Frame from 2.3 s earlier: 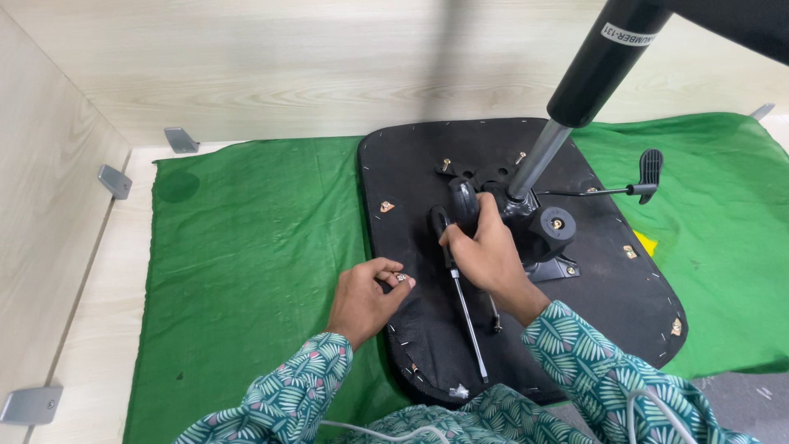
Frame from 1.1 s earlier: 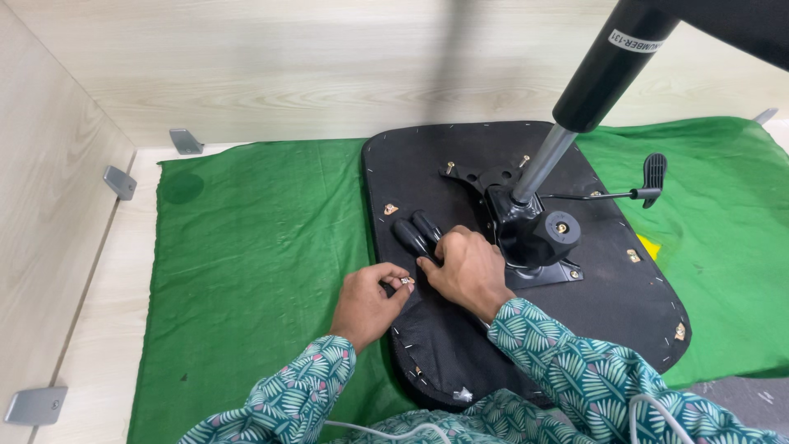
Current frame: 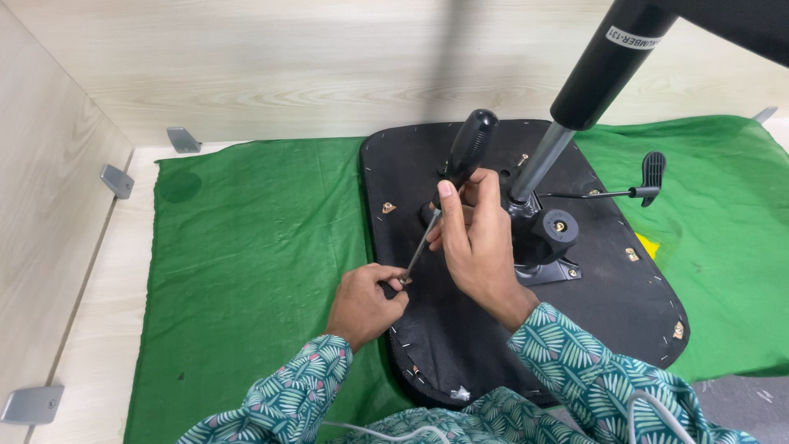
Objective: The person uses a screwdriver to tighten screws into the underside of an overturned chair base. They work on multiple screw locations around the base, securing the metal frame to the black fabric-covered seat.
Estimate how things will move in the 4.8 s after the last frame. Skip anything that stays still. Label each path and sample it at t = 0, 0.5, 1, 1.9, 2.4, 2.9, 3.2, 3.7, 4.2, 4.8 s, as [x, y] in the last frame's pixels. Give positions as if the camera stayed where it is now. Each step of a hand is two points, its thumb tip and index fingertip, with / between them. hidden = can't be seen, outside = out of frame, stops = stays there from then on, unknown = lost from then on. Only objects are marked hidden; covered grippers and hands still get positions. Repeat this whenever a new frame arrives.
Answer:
long black-handled screwdriver: [443, 203] [428, 218] [430, 216] [442, 217] [435, 213] [481, 209] [443, 281] [437, 295] stops
right hand: [443, 190]/[452, 185] [425, 207]/[438, 197] [424, 215]/[436, 195] [434, 213]/[430, 189] [426, 207]/[435, 191] [455, 189]/[449, 186] [415, 268]/[421, 274] [406, 278]/[421, 273] stops

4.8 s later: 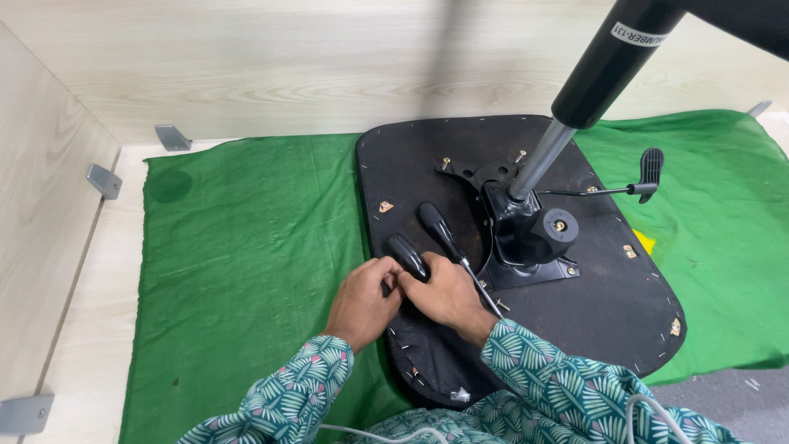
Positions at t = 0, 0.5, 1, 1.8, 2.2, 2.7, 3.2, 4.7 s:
long black-handled screwdriver: [438, 291] [439, 291] [435, 292] [430, 204] [425, 208] [436, 211] [434, 211] [439, 300]
right hand: [403, 274]/[417, 277] [416, 273]/[422, 256] [414, 278]/[425, 253] [443, 185]/[436, 157] [429, 198]/[430, 165] [428, 199]/[447, 167] [425, 195]/[445, 162] [400, 272]/[411, 271]

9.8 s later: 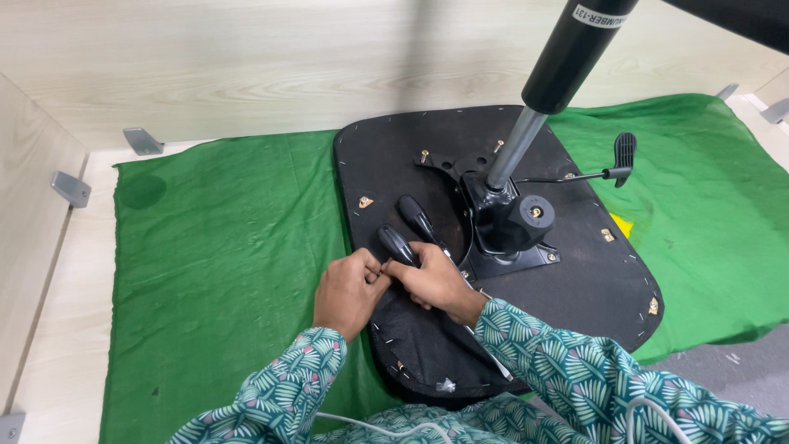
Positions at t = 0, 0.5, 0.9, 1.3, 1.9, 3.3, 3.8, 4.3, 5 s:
long black-handled screwdriver: [430, 286] [429, 276] [411, 205] [403, 204] [401, 208] [395, 210] [410, 207] [393, 211] [397, 209]
right hand: [387, 266]/[393, 271] [393, 256]/[392, 250] [384, 171]/[393, 167] [380, 168]/[401, 157] [378, 197]/[402, 172] [382, 206]/[389, 183] [393, 196]/[401, 191] [376, 206]/[392, 187] [386, 207]/[387, 176]

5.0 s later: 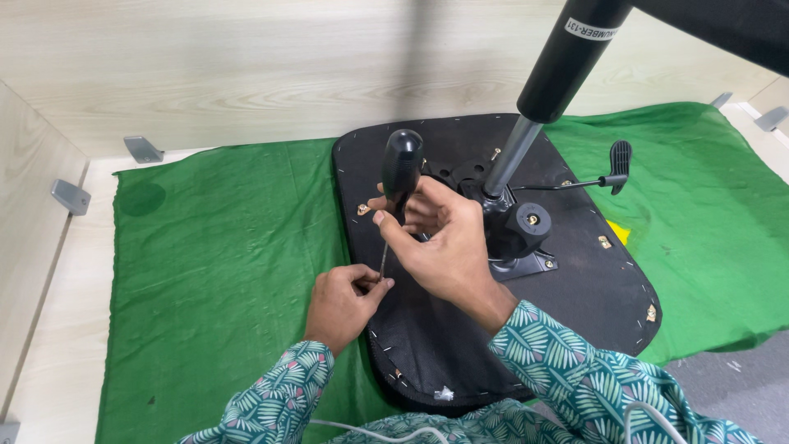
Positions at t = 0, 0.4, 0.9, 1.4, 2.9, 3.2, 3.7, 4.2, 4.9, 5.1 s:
long black-handled screwdriver: [392, 220] [407, 214] [419, 277] [422, 290] [420, 289] [421, 290] [421, 266] [396, 217] [404, 193] [397, 212]
right hand: [380, 217]/[383, 186] [402, 203]/[387, 177] [384, 262]/[387, 269] [382, 270]/[386, 281] [378, 276]/[385, 277] [381, 274]/[383, 281] [384, 238]/[390, 251] [368, 192]/[376, 192] [379, 168]/[391, 146] [373, 193]/[386, 167]

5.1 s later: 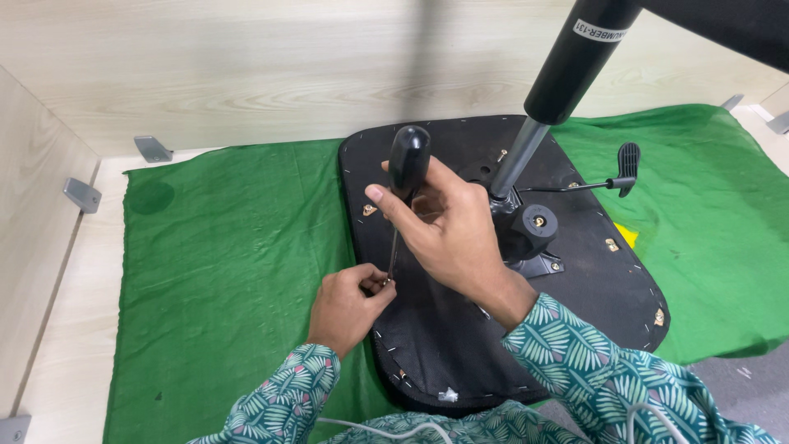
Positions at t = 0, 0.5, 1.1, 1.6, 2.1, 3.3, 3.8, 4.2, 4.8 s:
long black-handled screwdriver: [401, 213] [402, 212] [405, 217] [387, 214] [412, 208] [421, 273] [423, 306] [422, 304] [423, 299]
left hand: [393, 286]/[385, 283] [394, 282]/[386, 278] [394, 283]/[385, 280] [394, 284]/[384, 278] [391, 285]/[384, 279] [389, 289]/[381, 280] [379, 292]/[369, 276] [384, 284]/[370, 278] [381, 286]/[380, 281]
right hand: [377, 195]/[390, 168] [378, 195]/[388, 166] [385, 203]/[392, 163] [373, 210]/[389, 188] [402, 196]/[401, 163] [387, 250]/[395, 258] [385, 272]/[393, 270] [382, 272]/[385, 281] [381, 269]/[389, 267]

